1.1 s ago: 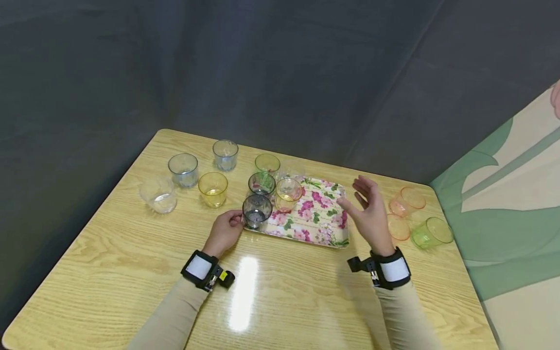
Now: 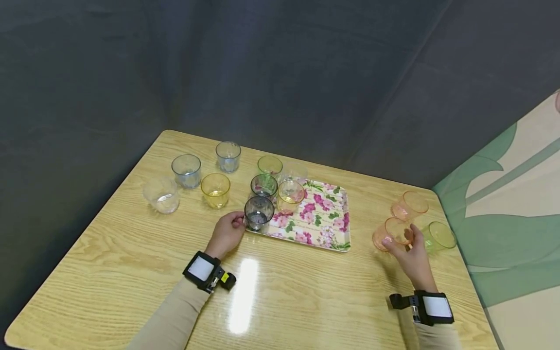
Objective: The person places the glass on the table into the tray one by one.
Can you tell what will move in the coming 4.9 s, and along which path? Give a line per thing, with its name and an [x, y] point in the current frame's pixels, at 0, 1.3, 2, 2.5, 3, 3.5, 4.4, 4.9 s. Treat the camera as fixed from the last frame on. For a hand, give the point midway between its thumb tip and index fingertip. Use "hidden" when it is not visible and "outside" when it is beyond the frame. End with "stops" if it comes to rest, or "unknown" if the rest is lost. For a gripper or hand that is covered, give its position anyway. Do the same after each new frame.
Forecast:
pink glass: [390, 235] [345, 220] [303, 221] [293, 222] [288, 220] stops
right hand: [408, 231] [355, 220] [310, 222] [299, 221] [294, 221] [292, 223] [319, 216] [356, 239]

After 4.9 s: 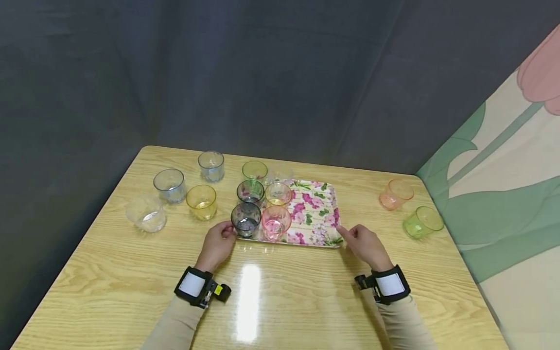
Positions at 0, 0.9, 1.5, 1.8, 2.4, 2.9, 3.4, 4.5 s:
clear colorless glass: [147, 214] [147, 214] [147, 214] [147, 214] [147, 214] [147, 214] [148, 213] [166, 204]
left hand: [241, 227] [240, 227] [228, 224] [212, 212] [127, 196] [145, 209] [154, 210] [179, 204]
right hand: [348, 234] [346, 246] [345, 246] [345, 246] [345, 246] [345, 246] [345, 247] [357, 223]

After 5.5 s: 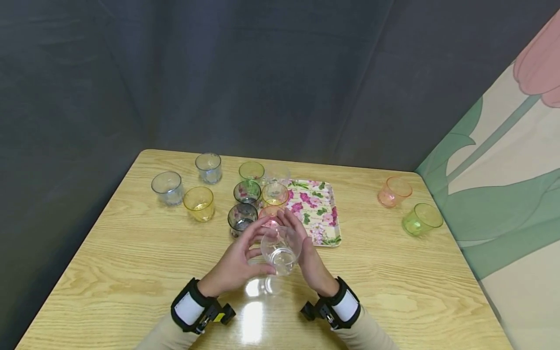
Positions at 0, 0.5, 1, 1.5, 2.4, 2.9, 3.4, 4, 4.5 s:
clear colorless glass: [282, 250] [281, 245] [314, 229] [318, 201] [302, 183] stops
left hand: [278, 242] [266, 231] [228, 223] [237, 229] stops
right hand: [303, 220] [292, 242] [321, 228] [324, 199] [310, 184] [308, 180] [312, 180] [327, 200] [346, 238]

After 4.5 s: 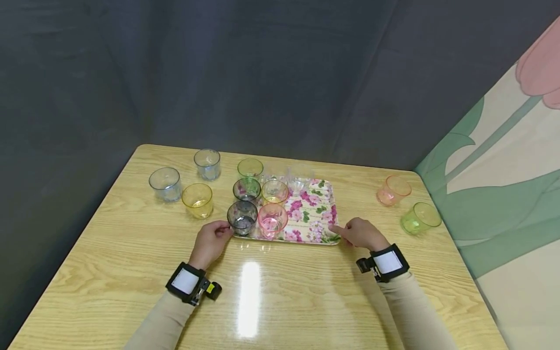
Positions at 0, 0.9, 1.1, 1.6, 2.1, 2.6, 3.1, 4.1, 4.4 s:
left hand: [238, 229] [235, 228] [232, 230] [200, 197] [197, 192] [201, 195] [203, 197] [196, 199] [204, 199]
right hand: [346, 236] [344, 244] [344, 244] [343, 244] [343, 244] [343, 244] [343, 244] [346, 236] [348, 214]

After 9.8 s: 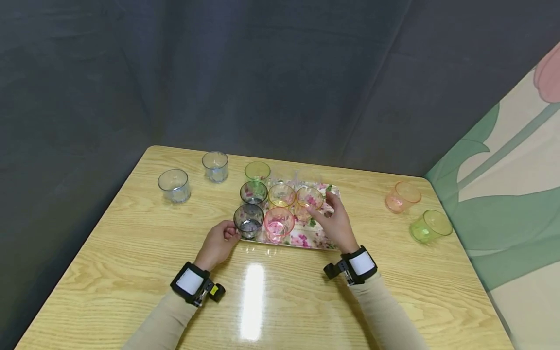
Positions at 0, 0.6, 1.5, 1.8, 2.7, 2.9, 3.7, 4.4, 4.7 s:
pale blue glass: [174, 186] [174, 186] [174, 186] [174, 186] [174, 186] [174, 186] [177, 188] [200, 185] [225, 199]
left hand: [245, 232] [245, 232] [244, 231] [232, 214] [162, 163] [166, 173] [185, 179] [210, 179] [233, 193]
right hand: [325, 199] [357, 238] [350, 249] [349, 249] unknown

